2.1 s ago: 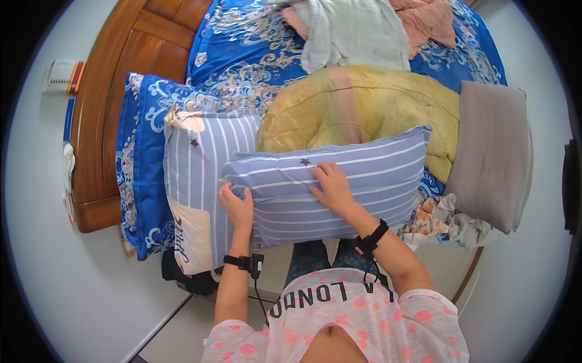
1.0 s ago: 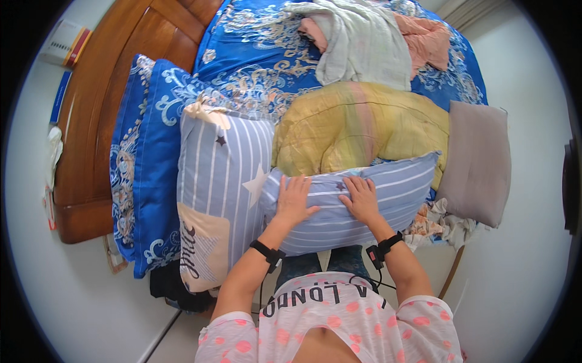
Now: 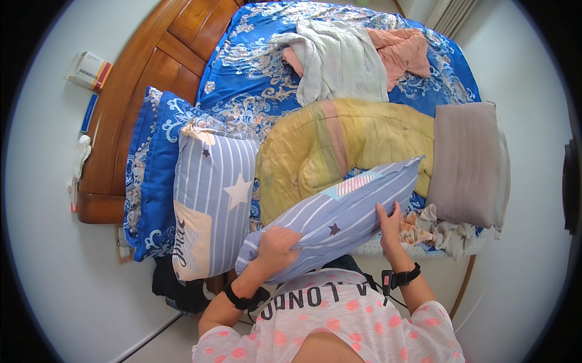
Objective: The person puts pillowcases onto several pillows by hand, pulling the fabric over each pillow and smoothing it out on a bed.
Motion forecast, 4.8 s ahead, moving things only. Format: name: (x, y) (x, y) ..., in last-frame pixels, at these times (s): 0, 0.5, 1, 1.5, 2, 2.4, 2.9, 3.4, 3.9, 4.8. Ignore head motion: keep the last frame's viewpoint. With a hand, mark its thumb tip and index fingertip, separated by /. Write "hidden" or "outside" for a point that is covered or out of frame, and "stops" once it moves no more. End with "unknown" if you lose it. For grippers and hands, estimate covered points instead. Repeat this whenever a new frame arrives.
blue striped pillow with turquoise star patch: (327, 218) (308, 201) (309, 198) (312, 189) (319, 193) (329, 191) (335, 187) (334, 190) (333, 192) (345, 194)
left hand: (299, 248)/(300, 240) (290, 267)/(298, 258) (309, 268)/(320, 263) (319, 253)/(320, 251) (318, 234)/(306, 212) (326, 246)/(332, 221) (330, 221)/(332, 198) (329, 215)/(329, 195) (320, 224)/(321, 204) (326, 214)/(319, 205)
right hand: (378, 206)/(395, 203) (372, 174)/(379, 166) (377, 154)/(376, 149) (336, 184)/(353, 179) (350, 187)/(361, 165) (341, 213)/(344, 185) (328, 190)/(336, 174) (328, 188)/(332, 175) (333, 213)/(339, 194) (379, 211)/(366, 213)

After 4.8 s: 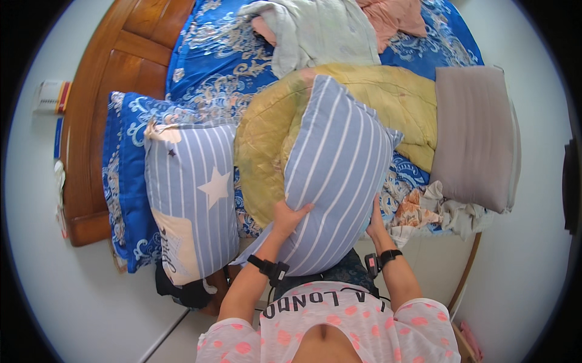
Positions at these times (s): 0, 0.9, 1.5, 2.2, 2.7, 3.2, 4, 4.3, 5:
blue striped pillow with turquoise star patch: (335, 177) (229, 177) (248, 173) (246, 173) (244, 176) (242, 178) (234, 190) stops
left hand: (312, 205)/(304, 194) (206, 223)/(199, 220) (210, 216)/(213, 211) (238, 226)/(228, 203) (232, 229)/(207, 207) (244, 230)/(225, 207) (387, 256)/(401, 240) (420, 266)/(436, 252) (456, 278)/(466, 271)
right hand: (377, 194)/(362, 194) (246, 191)/(257, 184) (251, 195)/(272, 176) (254, 207)/(280, 179) (241, 214)/(266, 183) (248, 213)/(269, 183) (390, 236)/(392, 222) (428, 248)/(429, 235) (460, 306)/(459, 294)

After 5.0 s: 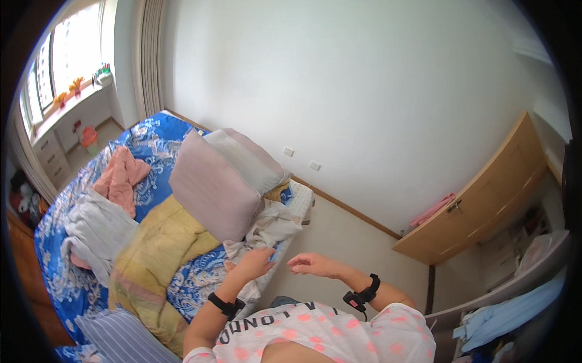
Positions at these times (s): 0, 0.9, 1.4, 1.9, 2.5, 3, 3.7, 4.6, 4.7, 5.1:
cream ruffled pillowcase with orange flowers: (238, 259) (237, 274) (243, 274) (229, 249) (187, 236) (188, 234) (205, 231) (165, 238) (167, 237) (177, 217)
left hand: (273, 265)/(274, 253) (254, 255)/(248, 252) (257, 272)/(251, 268) (223, 254)/(217, 250) (217, 238)/(205, 225) (187, 225)/(179, 221) (165, 232)/(160, 237) (135, 268)/(131, 260) (143, 262)/(136, 255) (163, 266)/(148, 257)
right hand: (294, 269)/(288, 265) (270, 232)/(267, 231) (264, 258)/(259, 257) (233, 236)/(229, 237) (186, 201)/(174, 201) (191, 205)/(170, 186) (203, 177)/(199, 177) (193, 136)/(187, 135) (192, 139)/(182, 136) (187, 123)/(176, 115)

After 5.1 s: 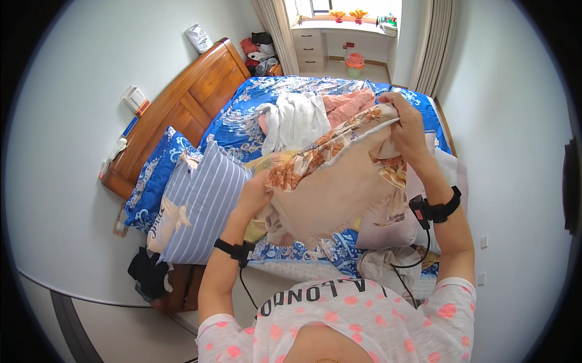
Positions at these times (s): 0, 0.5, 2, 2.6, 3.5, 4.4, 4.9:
cream ruffled pillowcase with orange flowers: (335, 177) (331, 190) (310, 206) (295, 204) (300, 213) (302, 226) (290, 208)
left hand: (278, 188)/(278, 172) (279, 186)/(284, 184) (276, 184)/(267, 180) (262, 186)/(259, 169) (278, 187)/(274, 175) (269, 190)/(264, 183) (287, 194)/(277, 194)
right hand: (391, 114)/(383, 98) (364, 152)/(362, 127) (339, 207)/(336, 176) (315, 208)/(308, 188) (335, 228)/(320, 211) (324, 217)/(318, 199) (297, 223)/(303, 198)

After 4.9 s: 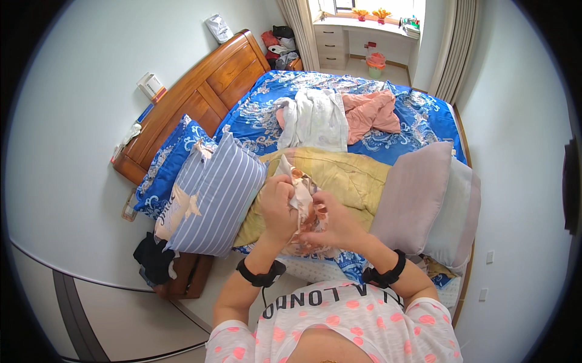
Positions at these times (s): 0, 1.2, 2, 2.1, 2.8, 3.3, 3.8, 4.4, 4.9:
cream ruffled pillowcase with orange flowers: (305, 209) (349, 223) (345, 236) (344, 235) (355, 224) (348, 227) (339, 221) (321, 218) (309, 240)
left hand: (303, 194)/(292, 194) (336, 237)/(336, 222) (347, 221)/(343, 201) (340, 220)/(333, 195) (329, 207)/(330, 204) (339, 224)/(337, 216) (317, 200)/(319, 200) (303, 216)/(301, 209) (273, 235)/(277, 234)
right hand: (310, 224)/(318, 200) (368, 188)/(357, 185) (346, 215)/(341, 196) (347, 217)/(343, 203) (364, 210)/(363, 190) (349, 207)/(345, 201) (349, 210)/(352, 203) (331, 217)/(334, 210) (339, 249)/(350, 246)

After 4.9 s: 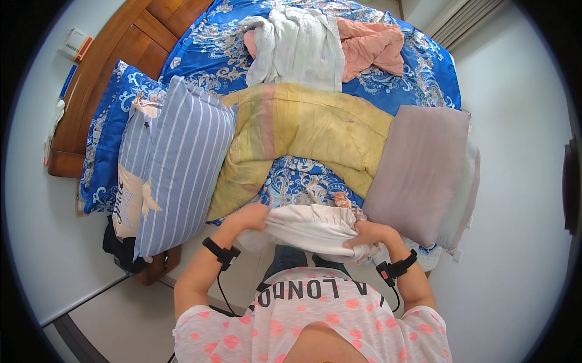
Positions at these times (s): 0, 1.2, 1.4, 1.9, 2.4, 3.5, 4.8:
cream ruffled pillowcase with orange flowers: (311, 229) (294, 174) (293, 173) (256, 166) (271, 170) (291, 169) (298, 181)
left hand: (263, 223)/(266, 219) (262, 213)/(245, 206) (264, 216)/(251, 216) (233, 197)/(237, 200) (292, 225)/(285, 224) (302, 223)/(301, 228) (319, 228)/(319, 217)
right hand: (350, 244)/(359, 233) (297, 193)/(296, 178) (279, 174)/(274, 162) (264, 158)/(261, 143) (313, 207)/(315, 195) (333, 218)/(341, 206) (364, 195)/(368, 188)

